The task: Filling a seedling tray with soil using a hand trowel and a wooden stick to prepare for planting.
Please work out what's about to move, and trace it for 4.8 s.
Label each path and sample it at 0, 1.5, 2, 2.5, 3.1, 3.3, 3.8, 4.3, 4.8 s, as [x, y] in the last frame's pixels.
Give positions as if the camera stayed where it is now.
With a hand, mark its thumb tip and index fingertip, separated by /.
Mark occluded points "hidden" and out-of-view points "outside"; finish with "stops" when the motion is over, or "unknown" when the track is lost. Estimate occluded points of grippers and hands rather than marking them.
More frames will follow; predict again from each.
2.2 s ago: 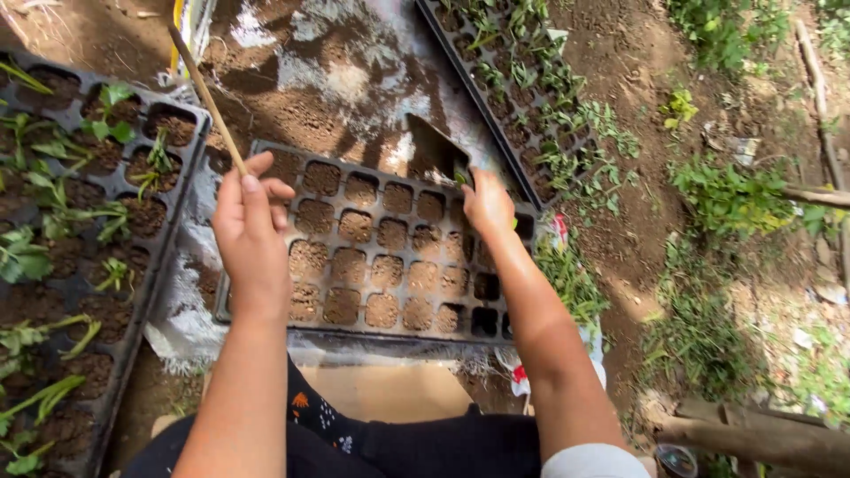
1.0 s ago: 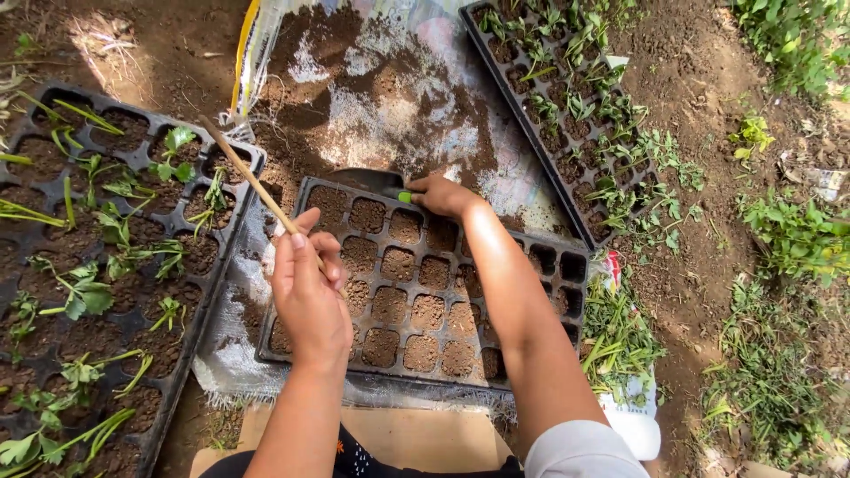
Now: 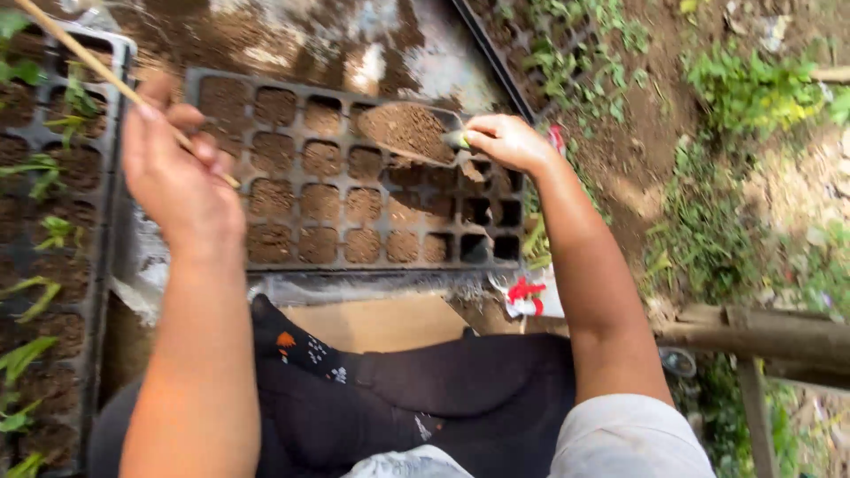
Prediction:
hand trowel with green handle: [428, 135] [509, 230] [530, 241] [499, 246] [450, 80] [428, 95] [386, 104] [260, 26] [291, 45]
thin wooden stick: [120, 86] [433, 291] [440, 282] [415, 276] [371, 236] [362, 227] [365, 230] [366, 229] [372, 243]
left hand: [143, 103]/[155, 69] [409, 310]/[423, 286] [412, 300]/[429, 277] [376, 299]/[400, 270] [347, 250]/[358, 257] [345, 232]/[353, 244] [340, 240]/[357, 244] [340, 248]/[361, 240] [341, 259]/[367, 249]
right hand: [472, 136]/[469, 137] [531, 212]/[541, 215] [555, 265]/[563, 247] [522, 278]/[526, 254] [465, 101]/[476, 91] [453, 105]/[461, 96] [409, 116]/[411, 110] [298, 50]/[295, 34] [328, 62]/[322, 58]

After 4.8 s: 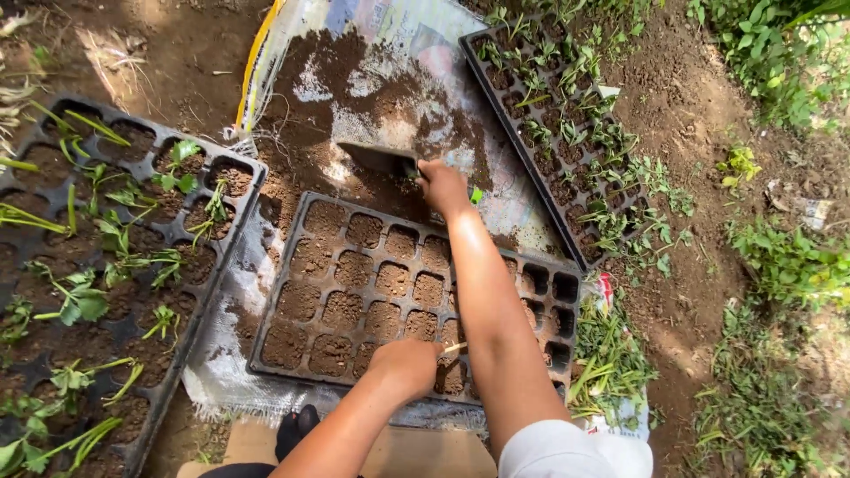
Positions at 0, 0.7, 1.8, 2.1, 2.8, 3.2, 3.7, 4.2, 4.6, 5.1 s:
hand trowel with green handle: [393, 162] [400, 206] [400, 169] [501, 246] [567, 359] [576, 359] [522, 358] [512, 354] [511, 345] [455, 213]
thin wooden stick: [444, 351] [442, 358] [446, 361] [457, 337] [473, 388] [462, 389] [329, 335] [107, 334] [97, 304] [149, 216]
left hand: [416, 363]/[437, 353] [417, 368]/[430, 368] [422, 373]/[434, 373] [423, 355]/[447, 341] [448, 415]/[465, 375] [432, 422]/[450, 381] [333, 381]/[328, 326] [143, 376]/[97, 320] [145, 346]/[95, 307] [190, 273]/[159, 235]
right hand: [421, 178]/[416, 174] [430, 220]/[428, 208] [435, 182]/[433, 188] [544, 267]/[534, 275] [603, 367]/[612, 377] [610, 364]/[617, 361] [525, 400]/[537, 392] [516, 389]/[531, 383] [508, 382]/[522, 384] [465, 251]/[479, 236]

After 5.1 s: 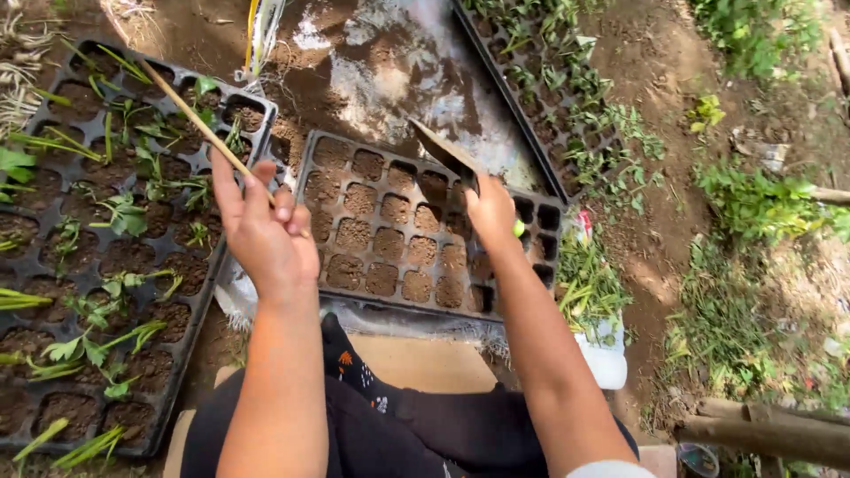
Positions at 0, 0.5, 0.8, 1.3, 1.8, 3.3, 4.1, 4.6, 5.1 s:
hand trowel with green handle: [454, 159] [315, 33] [407, 120] [551, 290] [647, 277] [576, 265] [389, 30] [351, 27] [319, 24]
thin wooden stick: [206, 130] [250, 121] [254, 131] [145, 234] [338, 383] [423, 302] [271, 160] [258, 162] [264, 159]
left hand: [243, 182]/[212, 151] [284, 160]/[253, 132] [281, 170]/[247, 139] [186, 300]/[161, 246] [342, 397]/[353, 361] [403, 323]/[409, 327] [274, 199]/[294, 198] [267, 193]/[285, 190] [271, 190]/[292, 190]
right hand: [465, 193]/[477, 181] [338, 50]/[339, 46] [422, 146]/[430, 141] [550, 316]/[554, 308] [630, 329]/[623, 317] [581, 314]/[587, 288] [403, 56]/[403, 65] [382, 47]/[374, 32] [345, 36]/[351, 36]

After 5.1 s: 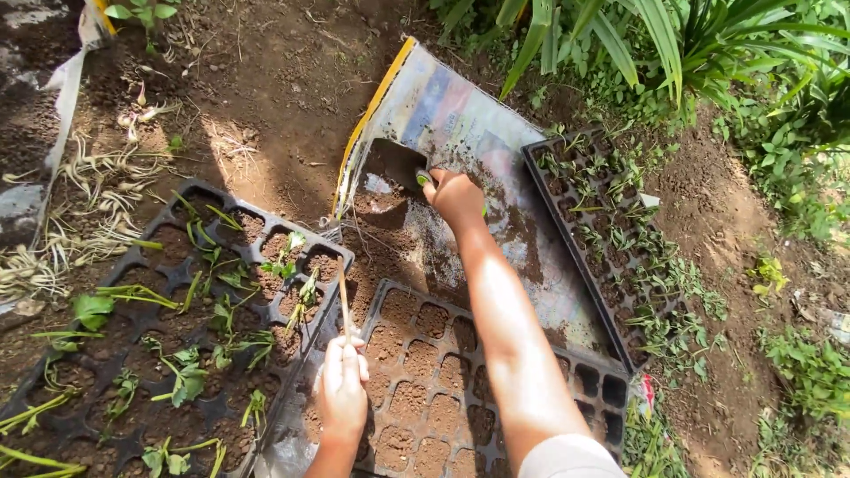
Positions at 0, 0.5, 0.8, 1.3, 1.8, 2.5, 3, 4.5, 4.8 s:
hand trowel with green handle: [406, 170] [432, 197] [403, 241] [422, 260] [401, 260] [548, 362] [641, 477] [633, 426] [637, 434]
thin wooden stick: [345, 312] [344, 313] [342, 311] [349, 324] [347, 313] [354, 324] [347, 378] [317, 375] [315, 380]
left hand: [349, 348]/[368, 345] [348, 350]/[365, 348] [349, 349]/[366, 345] [351, 350]/[365, 344] [357, 353]/[371, 347] [360, 358]/[374, 360] [344, 421]/[354, 398] [319, 418]/[332, 398] [317, 419]/[330, 399]
right hand: [430, 183]/[434, 179] [448, 221]/[453, 209] [433, 253]/[432, 239] [449, 266]/[449, 250] [435, 271]/[423, 272] [580, 399]/[572, 381] outside [662, 459]/[664, 469] [665, 462]/[668, 470]

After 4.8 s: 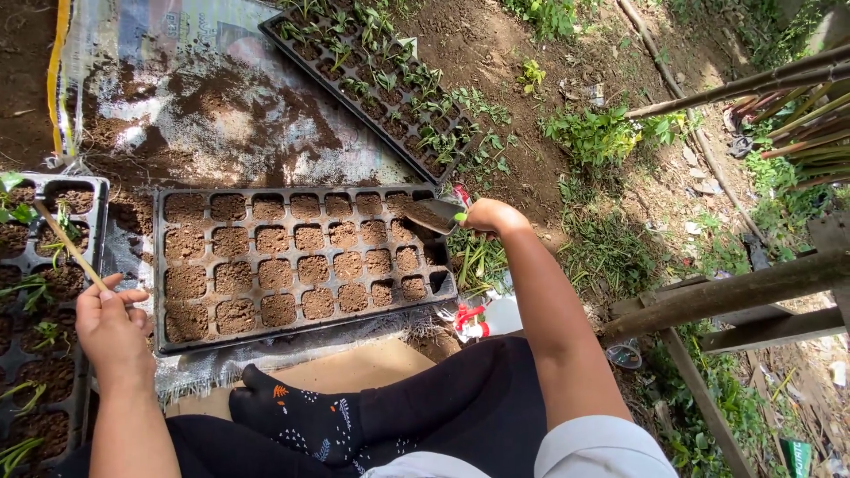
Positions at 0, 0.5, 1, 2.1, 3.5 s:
hand trowel with green handle: [440, 215] [453, 210] [430, 218] [403, 231] [414, 198]
thin wooden stick: [80, 258] [80, 256] [82, 257] [44, 136] [90, 39]
woven plastic sack with yellow edge: [226, 133] [226, 133] [226, 133] [242, 145] [270, 131]
left hand: [104, 290]/[114, 273] [107, 292]/[117, 275] [109, 295]/[119, 277] [87, 184]/[89, 181] [105, 97]/[99, 90]
right hand: [463, 223]/[471, 230] [488, 217]/[487, 217] [461, 229]/[455, 229] [422, 270]/[431, 251] [426, 233]/[433, 218]

